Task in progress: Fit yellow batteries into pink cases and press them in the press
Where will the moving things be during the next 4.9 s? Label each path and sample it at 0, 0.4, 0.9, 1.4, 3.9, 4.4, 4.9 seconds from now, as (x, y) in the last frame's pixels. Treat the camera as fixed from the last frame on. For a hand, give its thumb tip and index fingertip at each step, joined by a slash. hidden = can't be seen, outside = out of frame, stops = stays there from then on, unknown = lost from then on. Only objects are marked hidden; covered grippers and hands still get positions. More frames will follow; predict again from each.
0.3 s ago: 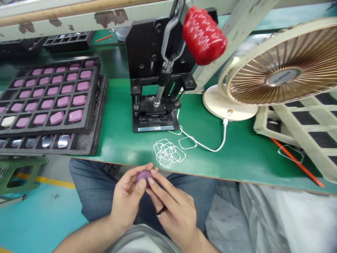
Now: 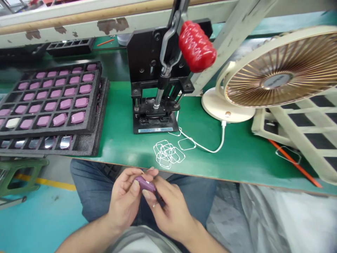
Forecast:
pink watch case: (145, 184) (150, 189) (147, 186) (157, 139) hidden (147, 115) hidden
red-handled press lever: (197, 46) (197, 46) (197, 46) (196, 49) hidden outside hidden
black tweezers: (160, 199) (171, 185) (173, 211) (200, 77) hidden hidden hidden
left hand: (139, 181)/(141, 172) (142, 189)/(150, 182) (142, 181)/(150, 178) (158, 138)/(164, 137) (158, 124)/(160, 110) (117, 166)/(127, 159) (25, 146)/(22, 140)
right hand: (147, 192)/(143, 185) (153, 179)/(151, 200) (161, 187)/(153, 180) (185, 8)/outside unknown

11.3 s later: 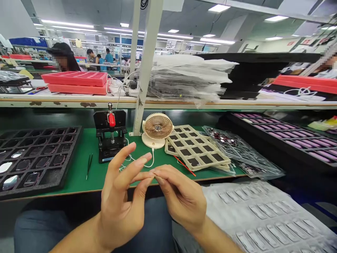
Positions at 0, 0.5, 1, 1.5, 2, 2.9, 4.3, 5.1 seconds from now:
black tweezers: (89, 167) (89, 167) (89, 167) (89, 167) (89, 167) (89, 167) (89, 167) (99, 163)
left hand: (144, 179)/(144, 161) (132, 174)/(128, 154) (119, 175)/(120, 162) (110, 175)/(114, 169) (106, 175)/(110, 166) (103, 177)/(106, 172) (37, 201)/(41, 199) (67, 157)/(62, 157)
right hand: (159, 177)/(152, 175) (146, 170)/(140, 168) (136, 170)/(128, 166) (127, 169)/(118, 164) (119, 169)/(114, 167) (113, 170)/(111, 175) (142, 159)/(143, 160) (101, 165)/(103, 168)

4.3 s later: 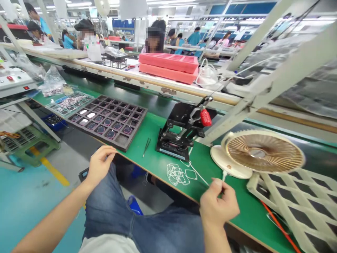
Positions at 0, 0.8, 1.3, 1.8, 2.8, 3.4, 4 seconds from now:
black tweezers: (146, 147) (158, 152) (178, 166) (208, 188) (182, 188) (182, 192) (185, 195)
pink watch case with yellow battery: (127, 130) hidden hidden (156, 157) (163, 169) (161, 171) (165, 166)
left hand: (115, 154)/(117, 154) (134, 132)/(130, 130) (135, 129)/(132, 127) (159, 154)/(159, 153) (170, 167)/(167, 167) (169, 173)/(167, 170) (169, 168)/(169, 164)
right hand: (218, 182)/(213, 181) (161, 156)/(160, 159) unknown

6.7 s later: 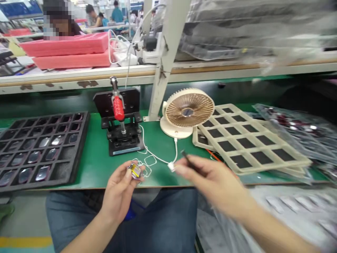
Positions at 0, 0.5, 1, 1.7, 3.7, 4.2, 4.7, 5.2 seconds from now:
black tweezers: (194, 166) (131, 182) (132, 182) (134, 184) (289, 198) (174, 201) (126, 206) (142, 197)
pink watch case with yellow battery: (135, 170) (111, 170) (112, 170) (116, 173) (146, 198) (147, 191) (119, 181) (119, 186)
pink back cover: hidden hidden hidden hidden hidden (162, 188) (124, 187) (126, 185)
small silver-white component: (171, 167) (118, 180) (118, 180) (120, 181) hidden hidden hidden hidden
left hand: (132, 169)/(131, 163) (110, 175)/(107, 173) (110, 177)/(105, 166) (113, 180)/(110, 169) (146, 195)/(145, 183) (146, 199)/(146, 180) (121, 188)/(118, 171) (121, 198)/(119, 177)
right hand: (156, 164)/(160, 165) (121, 177)/(122, 188) (122, 178)/(122, 191) (122, 179)/(122, 189) (280, 202)/(294, 210) (162, 193)/(158, 185) (134, 194)/(121, 176) (127, 193)/(128, 185)

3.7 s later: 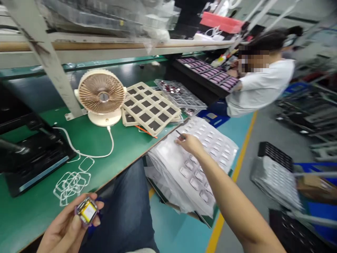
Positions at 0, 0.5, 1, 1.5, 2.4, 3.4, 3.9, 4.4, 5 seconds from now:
black tweezers: (180, 134) (109, 196) (52, 251) (70, 222) (67, 231) (57, 152) hidden (6, 92) (58, 130)
pink watch case with yellow battery: (87, 210) (79, 207) (34, 225) (31, 236) (32, 229) (32, 200) (38, 182) (33, 185) (54, 173)
pink back cover: hidden (96, 191) (46, 226) (45, 223) (36, 224) (33, 198) (39, 181) (34, 184) (55, 171)
left hand: (84, 208)/(86, 192) (78, 219)/(76, 194) (40, 232)/(30, 212) (36, 252)/(28, 222) (27, 231)/(29, 215) (28, 203)/(36, 194) (38, 184)/(44, 177) (31, 187)/(41, 179) (56, 171)/(61, 168)
right hand: (177, 139)/(182, 140) (99, 194)/(88, 192) (66, 222)/(34, 217) (49, 233)/(49, 220) (53, 223)/(44, 215) (27, 154)/(26, 150) unknown

